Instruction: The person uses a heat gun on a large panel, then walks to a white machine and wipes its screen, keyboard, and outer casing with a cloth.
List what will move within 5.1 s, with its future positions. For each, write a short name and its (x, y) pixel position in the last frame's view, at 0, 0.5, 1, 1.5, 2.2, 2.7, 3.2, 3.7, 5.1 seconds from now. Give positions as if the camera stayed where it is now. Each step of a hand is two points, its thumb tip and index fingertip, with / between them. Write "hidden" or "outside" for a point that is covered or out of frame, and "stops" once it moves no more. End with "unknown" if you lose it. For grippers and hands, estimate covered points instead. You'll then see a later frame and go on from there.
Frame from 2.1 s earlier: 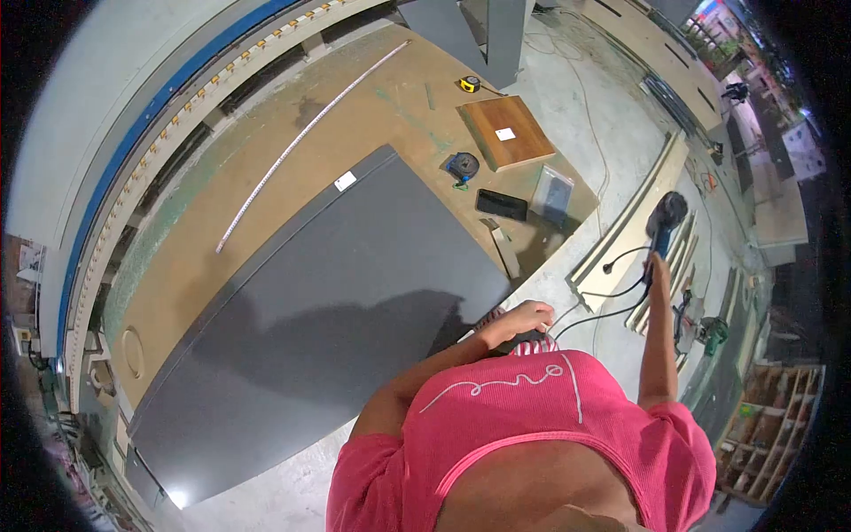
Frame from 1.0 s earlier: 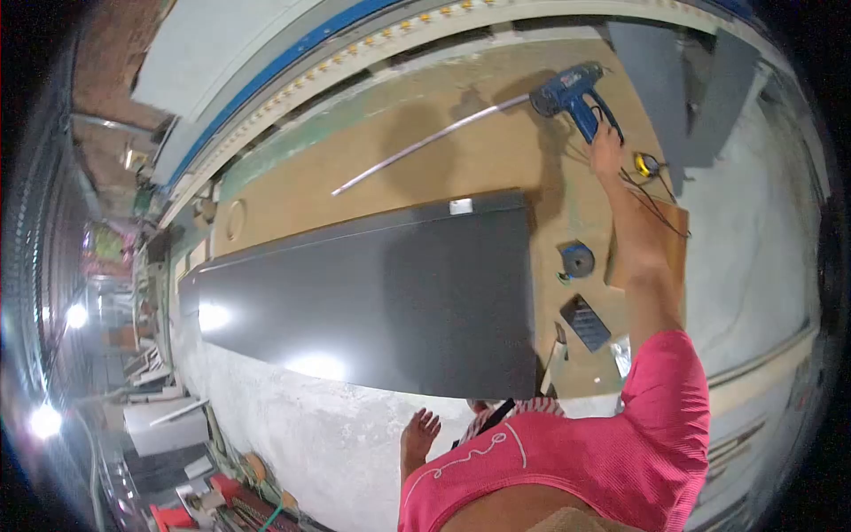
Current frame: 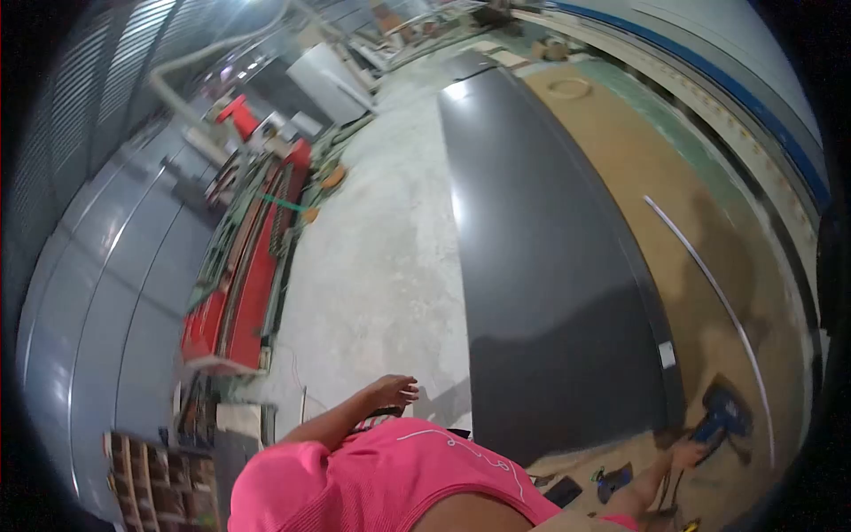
left hand: (412, 378)/(417, 382) (391, 363)/(399, 366) (321, 291)/(326, 292) (155, 251)/(159, 245) (139, 286)/(144, 285) (149, 273)/(153, 268) (186, 221)/(187, 217) (304, 164)/(304, 165) (322, 153)/(322, 152)
right hand: (695, 435)/(707, 446) (683, 430)/(695, 436) (397, 291)/(409, 281) (156, 246)/(160, 239) (140, 282)/(142, 274) (178, 255)/(186, 247) (231, 201)/(239, 200) (315, 153)/(318, 153) (329, 149)/(329, 150)

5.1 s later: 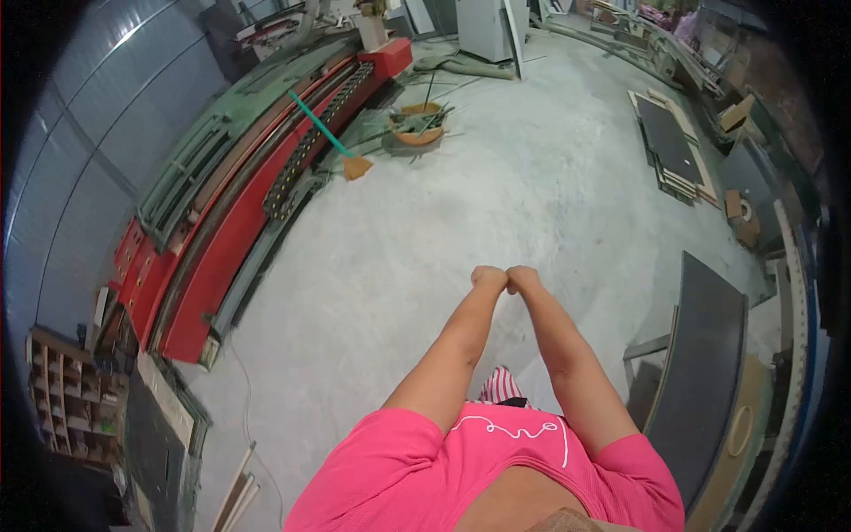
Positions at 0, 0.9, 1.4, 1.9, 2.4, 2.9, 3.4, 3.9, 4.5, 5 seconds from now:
left hand: (495, 297)/(493, 288) (481, 147)/(481, 145) (486, 95)/(485, 96) (516, 68)/(514, 68) (538, 59)/(539, 61) (548, 41)/(547, 41) (556, 32)/(555, 32) (561, 27)/(561, 28) (564, 22)/(564, 22) (572, 19)/(572, 19)
right hand: (515, 290)/(512, 285) (491, 137)/(490, 140) (494, 89)/(493, 91) (521, 62)/(520, 64) (543, 51)/(543, 54) (551, 37)/(552, 39) (558, 30)/(558, 31) (563, 25)/(564, 27) (565, 24)/(566, 25) (573, 22)/(574, 22)

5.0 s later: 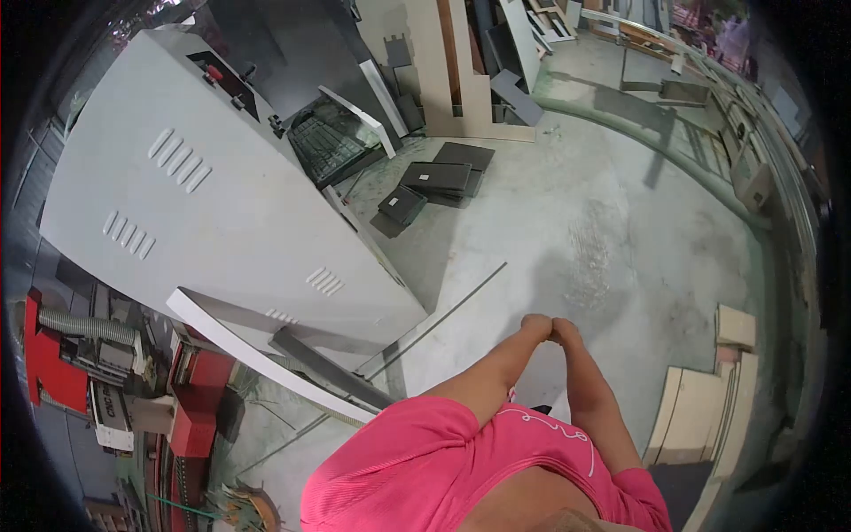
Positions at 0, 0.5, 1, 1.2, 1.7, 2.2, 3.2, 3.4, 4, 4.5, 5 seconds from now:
left hand: (540, 339)/(542, 332) (588, 219)/(587, 220) (600, 157)/(597, 159) (609, 128)/(608, 131) (612, 103)/(609, 104) (605, 79)/(605, 82) (595, 54)/(594, 57) (589, 50)/(588, 52) (558, 34)/(555, 35) (554, 28)/(552, 30) (562, 19)/(562, 20)
right hand: (544, 336)/(550, 331) (590, 226)/(590, 224) (600, 163)/(600, 165) (609, 136)/(609, 139) (616, 103)/(616, 105) (610, 81)/(610, 84) (598, 55)/(598, 57) (592, 51)/(593, 53) (562, 34)/(561, 36) (556, 28)/(556, 29) (563, 16)/(564, 18)

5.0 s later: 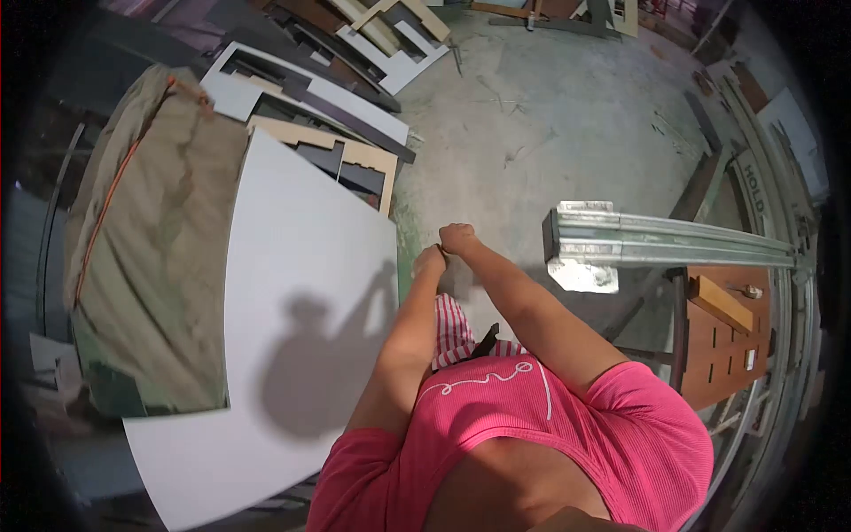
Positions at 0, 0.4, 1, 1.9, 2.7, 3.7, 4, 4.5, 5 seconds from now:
small light blue cloth: hidden hidden (657, 129) (657, 129) (657, 129) (662, 125) (666, 103) (693, 94) (652, 62)
left hand: (440, 257)/(439, 252) (436, 156)/(435, 157) (539, 96)/(538, 98) (647, 66)/(645, 69) (680, 94)/(678, 94) (666, 123)/(664, 122) (674, 99)/(671, 99) (701, 87)/(702, 93) (664, 53)/(661, 56)
right hand: (446, 245)/(447, 239) (459, 167)/(460, 168) (552, 124)/(553, 128) (654, 94)/(653, 100) (707, 103)/(705, 106) (668, 100)/(665, 101) (688, 103)/(687, 110) (708, 89)/(706, 89) (661, 52)/(659, 59)

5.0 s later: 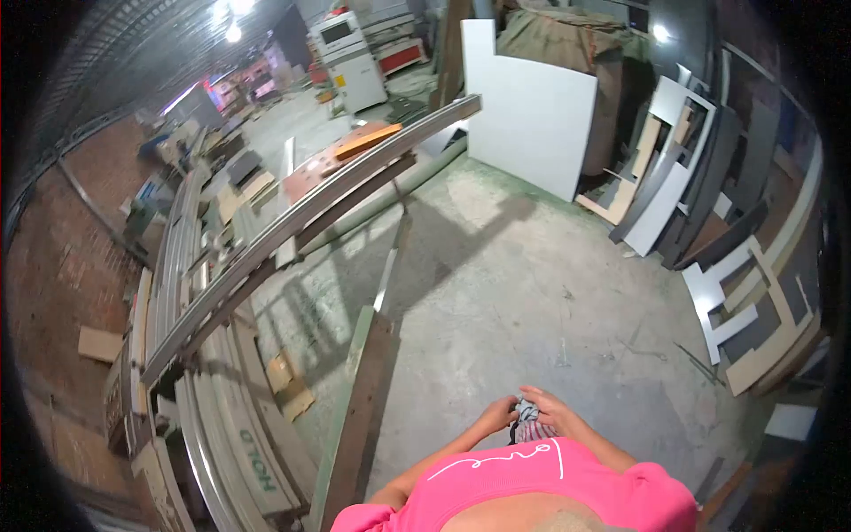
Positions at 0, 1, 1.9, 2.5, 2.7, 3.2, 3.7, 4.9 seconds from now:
small light blue cloth: (527, 410) (590, 251) (594, 94) (580, 111) (577, 92) (505, 51) (484, 56) hidden
left hand: (517, 413)/(518, 403) (541, 179)/(540, 187) (540, 133)/(536, 136) (508, 80)/(508, 84) (502, 77)/(501, 81) (487, 76)/(486, 80) (471, 74)/(468, 77) (390, 84)/(387, 87)
right hand: (524, 398)/(519, 389) (584, 238)/(586, 236) (594, 90)/(594, 87) (578, 102)/(580, 103) (574, 85)/(578, 85) (505, 49)/(506, 47) (483, 51)/(483, 52) (431, 99)/(432, 100)

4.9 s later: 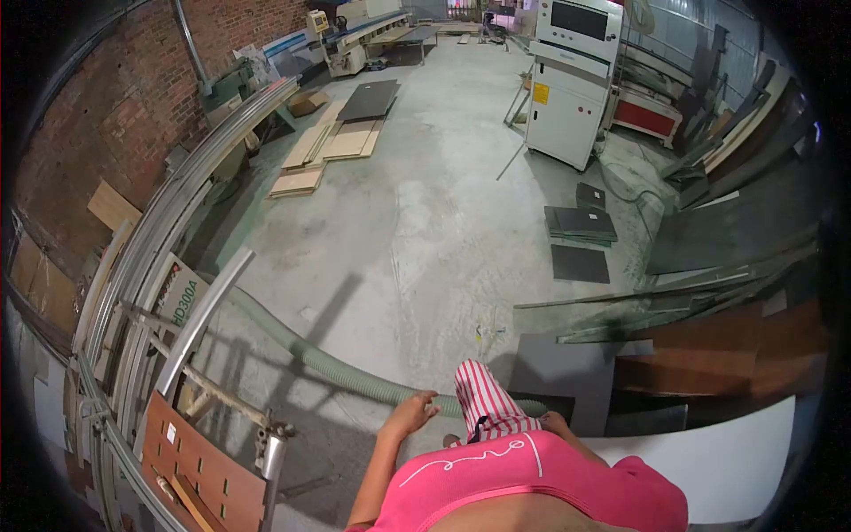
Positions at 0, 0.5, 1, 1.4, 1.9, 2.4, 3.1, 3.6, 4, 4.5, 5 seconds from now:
small light blue cloth: hidden hidden (479, 167) (477, 125) (489, 99) (526, 78) (597, 59) (559, 45) (531, 41) (585, 70) (594, 36)
left hand: (439, 407)/(434, 393) (430, 284)/(426, 281) (470, 160)/(470, 159) (475, 125)/(476, 126) (488, 97)/(489, 101) (523, 75)/(524, 79) (537, 48)/(540, 50) (532, 45)/(533, 48) (525, 46)/(526, 49) (532, 43)/(533, 46) (538, 41)/(540, 44)
right hand: (541, 422)/(542, 418) (513, 318)/(517, 316) (484, 169)/(483, 170) (477, 123)/(477, 124) (487, 99)/(491, 94) (525, 78)/(527, 76) (597, 60)/(600, 60) (559, 48)/(560, 43) (533, 44)/(532, 41) (585, 70)/(588, 71) (592, 38)/(594, 37)

